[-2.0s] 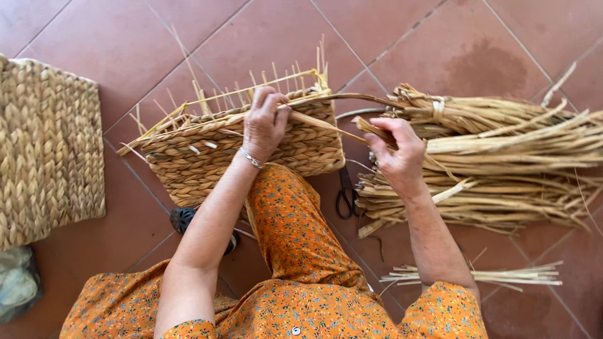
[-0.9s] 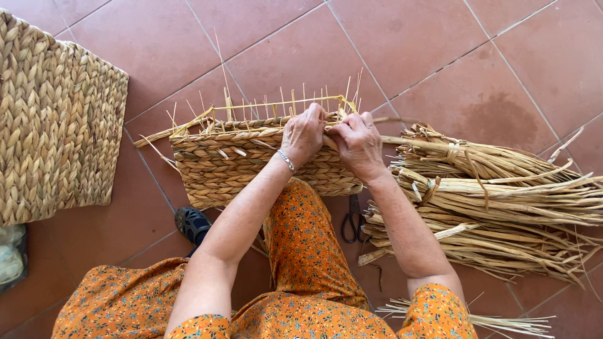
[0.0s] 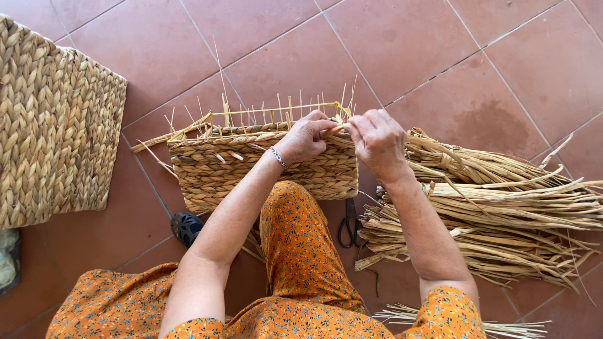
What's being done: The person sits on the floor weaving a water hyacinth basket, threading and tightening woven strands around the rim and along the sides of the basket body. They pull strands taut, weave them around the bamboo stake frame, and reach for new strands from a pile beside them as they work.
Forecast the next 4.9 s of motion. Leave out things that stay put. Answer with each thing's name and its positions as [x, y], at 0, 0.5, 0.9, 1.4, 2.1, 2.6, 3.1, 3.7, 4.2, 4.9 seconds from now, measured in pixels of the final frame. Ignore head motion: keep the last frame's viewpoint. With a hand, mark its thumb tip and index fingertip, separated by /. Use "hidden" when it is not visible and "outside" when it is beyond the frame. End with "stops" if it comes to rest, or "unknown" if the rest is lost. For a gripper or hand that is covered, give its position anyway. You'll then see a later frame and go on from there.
shorter pale water hyacinth strand: hidden hidden [348, 154] [348, 149] [348, 141] [355, 153] [362, 163] [366, 157] [346, 130] [343, 139]
long tan water hyacinth strand: hidden hidden hidden hidden hidden hidden hidden [392, 154] [407, 162] hidden
left hand: [324, 142]/[337, 129] [334, 133]/[333, 129] [328, 128]/[327, 128] [332, 123]/[335, 118] [344, 150]/[343, 135] [335, 137]/[338, 131] [338, 125]/[335, 125] [343, 125]/[341, 115] [343, 127]/[343, 124] [347, 130]/[345, 126]
right hand: [348, 126]/[354, 122] [342, 129]/[358, 130] [346, 133]/[357, 136] [352, 135]/[362, 132] [353, 125]/[354, 119] [345, 133]/[354, 123] [348, 138]/[353, 138] [383, 177]/[385, 169] [352, 141]/[357, 139] [349, 145]/[348, 133]

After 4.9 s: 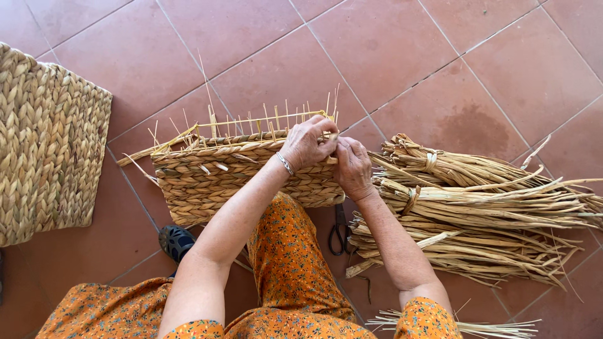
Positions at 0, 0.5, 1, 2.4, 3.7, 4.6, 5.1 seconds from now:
shorter pale water hyacinth strand: [330, 146] [337, 156] [344, 145] [340, 146] [383, 123] [365, 125] [368, 121]
long tan water hyacinth strand: hidden hidden hidden hidden [357, 162] [379, 161] [379, 159]
left hand: [333, 137]/[332, 133] [331, 139]/[332, 136] [340, 127]/[338, 122] [337, 140]/[334, 135] [328, 142]/[331, 132] [326, 153]/[339, 133] [346, 127]/[339, 125]
right hand: [336, 152]/[334, 140] [343, 133]/[339, 131] [341, 127]/[334, 125] [346, 118]/[345, 122] [405, 103]/[408, 107] [399, 286]/[406, 280] unknown

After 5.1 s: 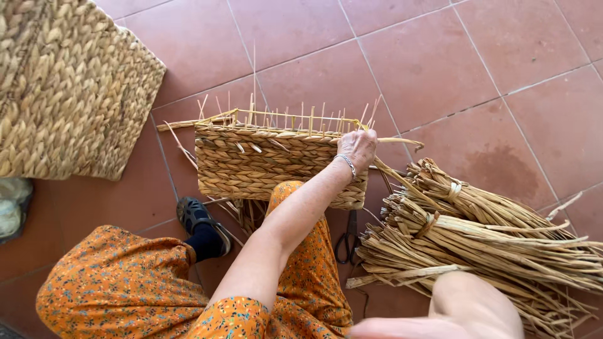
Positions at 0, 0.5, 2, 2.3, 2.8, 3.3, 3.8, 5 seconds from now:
unfinished woven basket with bamboo frame: [281, 158] [256, 143] [290, 186] [294, 181] [297, 187] [283, 192] [279, 198] [264, 199]
shorter pale water hyacinth strand: [398, 140] [369, 80] [327, 188] [328, 192] [311, 206] [321, 215] [303, 230] [247, 246]
long tan water hyacinth strand: [400, 179] [361, 154] hidden hidden [273, 177] [415, 188] [368, 174] [366, 182]
left hand: [374, 142]/[368, 139] [314, 91]/[308, 100] [231, 167]/[243, 165] [240, 168]/[250, 172] [247, 176]/[246, 175] [238, 187]/[240, 169] [243, 195]/[235, 184] [206, 216]/[199, 214]

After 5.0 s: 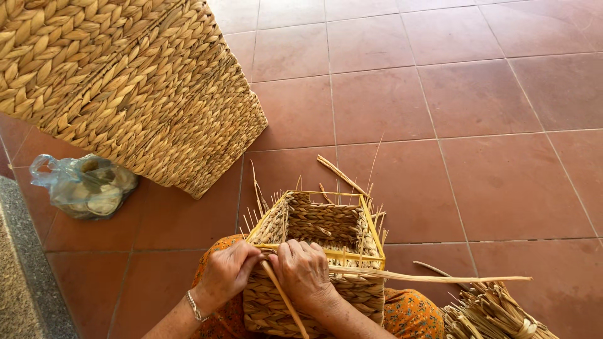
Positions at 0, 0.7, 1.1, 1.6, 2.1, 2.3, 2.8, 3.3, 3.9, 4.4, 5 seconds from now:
unfinished woven basket with bamboo frame: [316, 259] [322, 260] [323, 257] [328, 258] [335, 259] [337, 257] [345, 257] [339, 258] [339, 260] [346, 258] [328, 261]
shorter pale water hyacinth strand: [285, 299] [301, 294] [311, 294] [359, 222] [299, 234] [298, 228] [317, 238] [321, 232] [318, 199] [375, 203] [364, 214]
long tan water hyacinth strand: [424, 278] [420, 302] [391, 320] [413, 311] [401, 309] [414, 315] [420, 315] [407, 311] [419, 322] [418, 324] [424, 335]
left hand: [260, 256]/[256, 252] [275, 246]/[270, 243] [282, 243]/[284, 229] [292, 241]/[292, 233] [298, 251]/[300, 244] [294, 252]/[303, 244] [308, 238]/[319, 236] [315, 222]/[318, 223] [325, 190]/[311, 187] [338, 236]/[334, 233] [315, 224]/[315, 221]
right hand: [271, 257]/[285, 257] [300, 270]/[306, 269] [296, 290]/[299, 269] [347, 246]/[351, 236] [324, 260]/[315, 245] [321, 259]/[309, 242] [312, 261]/[318, 248] [318, 280]/[327, 255] [310, 275]/[303, 254] [319, 276]/[314, 270] [351, 250]/[348, 241]

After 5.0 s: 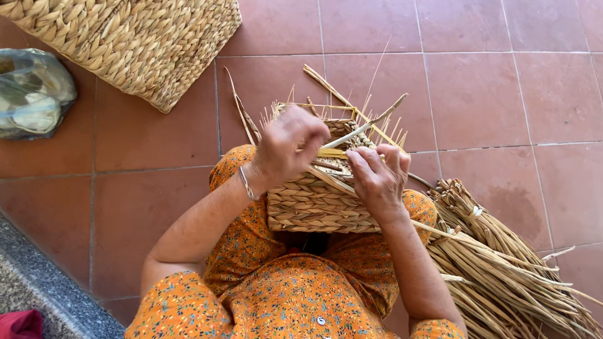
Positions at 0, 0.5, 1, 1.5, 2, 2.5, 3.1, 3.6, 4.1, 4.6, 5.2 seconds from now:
unfinished woven basket with bamboo frame: [328, 171] [330, 173] [331, 173] [326, 172] [330, 172] [335, 169] [334, 169] [337, 169] [340, 170] stops
shorter pale water hyacinth strand: [366, 125] [364, 142] [367, 133] [353, 145] [340, 161] [338, 163] [323, 200] [273, 131] [275, 149] [272, 149] [276, 165]
long tan water hyacinth strand: [415, 224] [366, 202] [357, 197] [342, 188] [330, 183] [354, 199] [410, 247] [430, 202] [478, 192] [454, 189] [385, 186]
left hand: [321, 134]/[322, 131] [324, 156]/[326, 154] [338, 161]/[331, 157] [324, 146]/[328, 133] [329, 144]/[333, 133] [320, 144]/[314, 143] [322, 169]/[322, 156] [299, 146]/[311, 149] [281, 120]/[291, 113] [340, 155]/[347, 154] [328, 139]/[327, 134]
right hand: [350, 161]/[349, 152] [350, 156]/[352, 152] [355, 150]/[353, 146] [346, 166]/[349, 158] [345, 165]/[345, 163] [351, 165]/[356, 165] [336, 205]/[319, 197] [338, 162]/[340, 154] [334, 154]/[349, 149] [330, 151]/[353, 132] [321, 181]/[327, 168]

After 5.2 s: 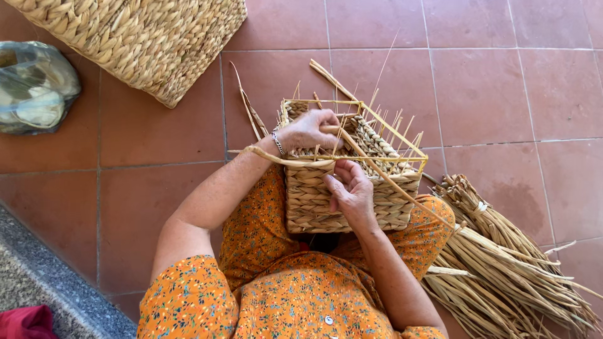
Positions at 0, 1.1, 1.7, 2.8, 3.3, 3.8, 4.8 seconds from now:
unfinished woven basket with bamboo frame: [349, 169] [348, 168] [339, 168] [323, 168] [338, 165] [339, 162] [336, 160]
shorter pale water hyacinth strand: [283, 161] [272, 197] [267, 197] [231, 210] [245, 227] [304, 161] [291, 194]
long tan water hyacinth strand: [391, 182] [352, 156] [341, 136] [309, 141] [308, 153] [335, 167] [285, 71]
left hand: [334, 134]/[333, 129] [310, 147]/[309, 144] [299, 151]/[300, 150] [269, 159]/[268, 155] [294, 162]/[294, 157] [295, 177]/[291, 175] [308, 150]/[285, 99]
right hand: [328, 177]/[334, 163] [321, 177]/[316, 160] [307, 174]/[304, 158] [287, 173]/[292, 156] [303, 170]/[315, 157] [307, 170]/[316, 158] [310, 160]/[317, 142]

